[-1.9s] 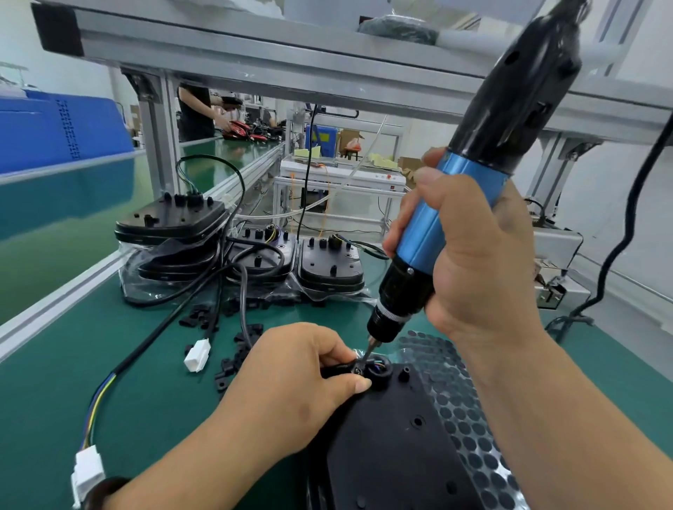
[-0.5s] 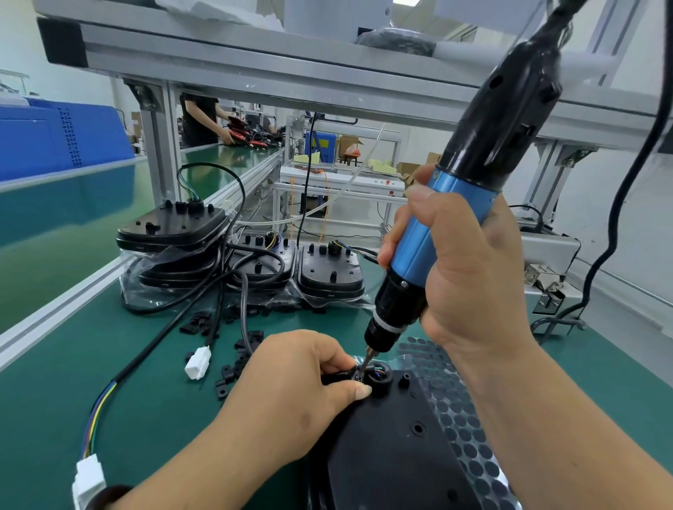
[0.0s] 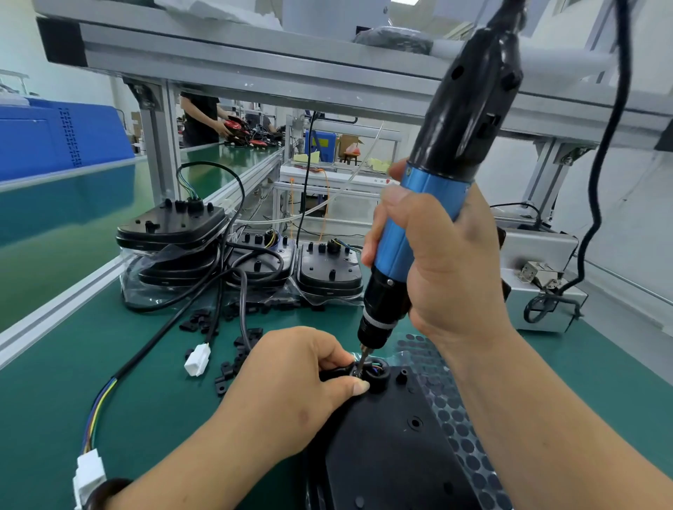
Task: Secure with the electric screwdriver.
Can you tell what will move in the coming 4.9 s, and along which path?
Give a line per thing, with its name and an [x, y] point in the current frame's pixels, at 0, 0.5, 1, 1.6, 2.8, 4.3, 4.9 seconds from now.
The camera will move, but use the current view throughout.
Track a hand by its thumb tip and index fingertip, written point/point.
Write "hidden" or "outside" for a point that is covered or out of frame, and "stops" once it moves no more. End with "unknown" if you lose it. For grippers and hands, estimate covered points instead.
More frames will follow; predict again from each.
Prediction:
blue and black electric screwdriver: hidden hidden hidden hidden hidden [590, 308] [565, 317]
black oval housing with wire harness: [385, 454] [385, 455] [384, 454] [385, 455] [380, 458] [369, 452] [371, 458]
left hand: [372, 385]/[358, 375] [369, 389]/[355, 362] [370, 384]/[356, 354] [371, 383]/[356, 350] [370, 385]/[357, 353] [348, 371]/[359, 376] [345, 367]/[364, 366]
right hand: [382, 195]/[393, 189] [364, 196]/[381, 190] [364, 206]/[376, 192] [360, 213]/[368, 182] [362, 213]/[377, 195] [538, 269]/[538, 278] [529, 287]/[536, 286]

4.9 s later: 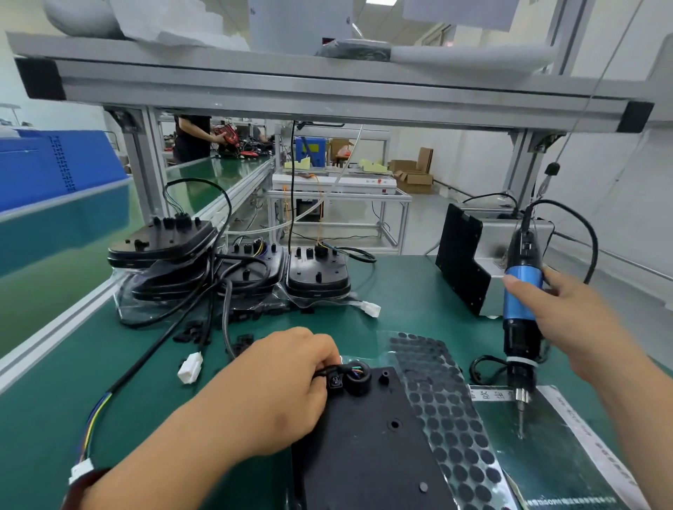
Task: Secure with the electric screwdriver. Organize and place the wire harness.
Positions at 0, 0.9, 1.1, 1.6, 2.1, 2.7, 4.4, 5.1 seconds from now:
blue and black electric screwdriver: [523, 300] [567, 308] stops
black oval housing with wire harness: [363, 450] [362, 444] [364, 437] [353, 435] stops
sheet of black round stickers: [442, 415] [439, 413] [444, 411] [432, 414] [424, 403] [437, 414] [448, 468] [448, 468]
left hand: [327, 364]/[344, 362] [350, 372]/[371, 332] [351, 373]/[371, 338] [369, 318]/[384, 321] [372, 332]/[382, 317] [376, 326]/[375, 302] [355, 313]/[373, 285] [331, 310]/[344, 266]
right hand: [503, 274]/[513, 273] [419, 319]/[415, 330] [411, 338]/[427, 351] [402, 346]/[406, 355] [393, 318]/[395, 315] [394, 314]/[395, 331] [392, 295]/[389, 303] [398, 292]/[401, 309]

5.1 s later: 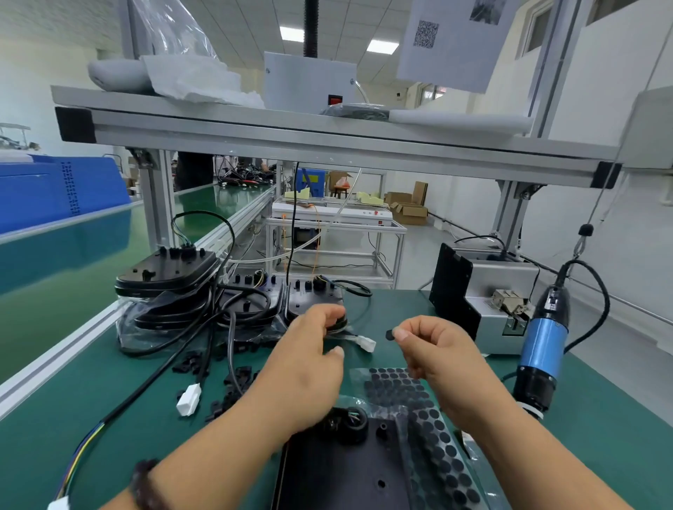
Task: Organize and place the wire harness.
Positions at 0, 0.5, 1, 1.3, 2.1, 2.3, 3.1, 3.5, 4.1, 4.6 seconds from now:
black oval housing with wire harness: [342, 482] [340, 492] [340, 464] [342, 466] [355, 470] [357, 470] [359, 475] [359, 474] [376, 474] [354, 489]
small black round sticker: [390, 334] [393, 337] [381, 427] [377, 433] [373, 435] [372, 435] [372, 438] hidden hidden hidden
left hand: [329, 347]/[344, 304] outside outside outside/[410, 424] [367, 459]/[398, 420] [352, 476]/[401, 423] [352, 487]/[401, 407] [349, 486]/[396, 413] [389, 458]/[397, 410] [201, 330]/[256, 280]
right hand: [393, 331]/[396, 347] [393, 335]/[405, 351] [375, 423]/[391, 444] [372, 424]/[383, 443] [369, 428]/[380, 449] [369, 426]/[378, 449] [372, 427]/[379, 445] [403, 377]/[408, 406] [420, 372]/[421, 395] [502, 386]/[492, 393]

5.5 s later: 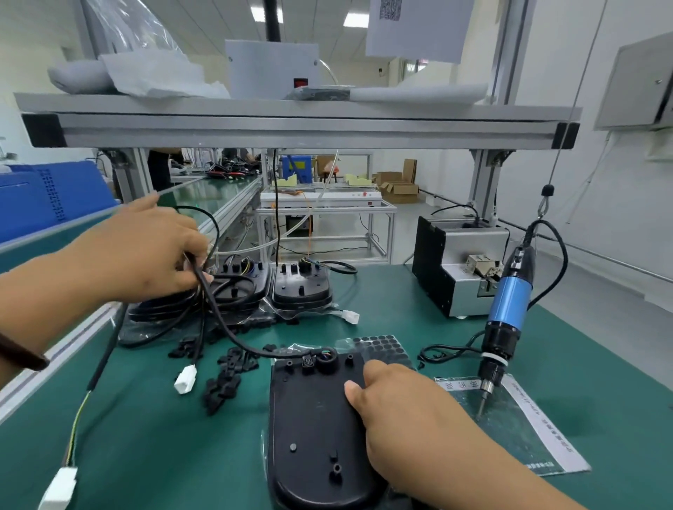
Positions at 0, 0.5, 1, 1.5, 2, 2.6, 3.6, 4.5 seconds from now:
black oval housing with wire harness: [323, 426] [317, 432] [312, 430] [315, 422] [313, 431] outside hidden hidden
left hand: [203, 282]/[186, 275] [250, 225]/[271, 229] [178, 329]/[187, 305] [249, 393]/[244, 373] [257, 407]/[264, 392] outside unknown
right hand: [362, 393]/[352, 390] [369, 407]/[367, 416] [380, 345]/[361, 352] [343, 376]/[364, 416] [356, 382]/[352, 390] [33, 361]/[34, 351] outside [183, 270]/[191, 281]

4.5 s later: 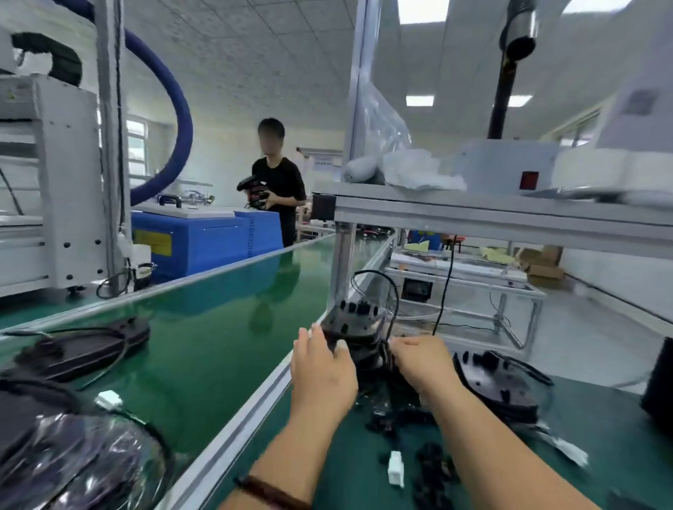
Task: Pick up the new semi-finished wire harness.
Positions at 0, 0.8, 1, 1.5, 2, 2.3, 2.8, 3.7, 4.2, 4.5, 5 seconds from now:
black oval housing with wire harness: [354, 321] [370, 317] [405, 320] [564, 474] outside outside outside outside outside outside outside
left hand: [336, 335]/[310, 316] [365, 320]/[362, 321] [389, 323]/[394, 326] [506, 370]/[524, 398] [513, 444]/[535, 450] [496, 461]/[519, 447] [489, 427]/[514, 421] [522, 294]/[552, 307] [583, 290]/[594, 325] [531, 287]/[523, 313] [444, 281]/[441, 307]
right hand: [390, 340]/[405, 356] [385, 323]/[379, 317] [433, 333]/[420, 321] outside/[632, 486] outside outside [665, 480]/[662, 501] [600, 395]/[624, 441] [650, 326]/[650, 296] outside outside

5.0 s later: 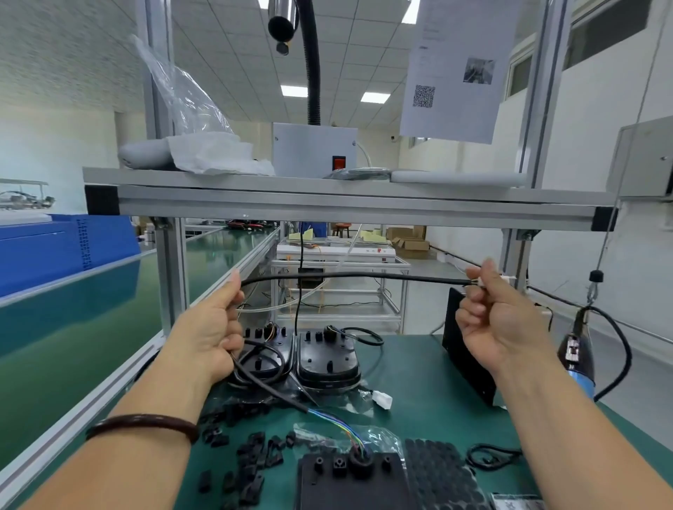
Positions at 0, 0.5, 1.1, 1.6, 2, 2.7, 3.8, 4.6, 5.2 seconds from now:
black oval housing with wire harness: [353, 486] [339, 486] [341, 486] [341, 495] outside outside outside outside outside
left hand: [241, 269]/[239, 297] [273, 289]/[266, 315] [257, 317]/[274, 326] [361, 273]/[362, 273] [376, 269]/[359, 276] [270, 270]/[284, 287] [367, 450]/[367, 436] [364, 466]/[363, 445] [409, 314]/[416, 343]
right hand: [483, 257]/[467, 270] [555, 193]/[546, 205] [416, 298]/[412, 295] [413, 276]/[397, 267] [404, 244]/[390, 267] [439, 269]/[421, 284] [345, 395]/[347, 407] [345, 403]/[353, 418] [339, 406]/[352, 436]

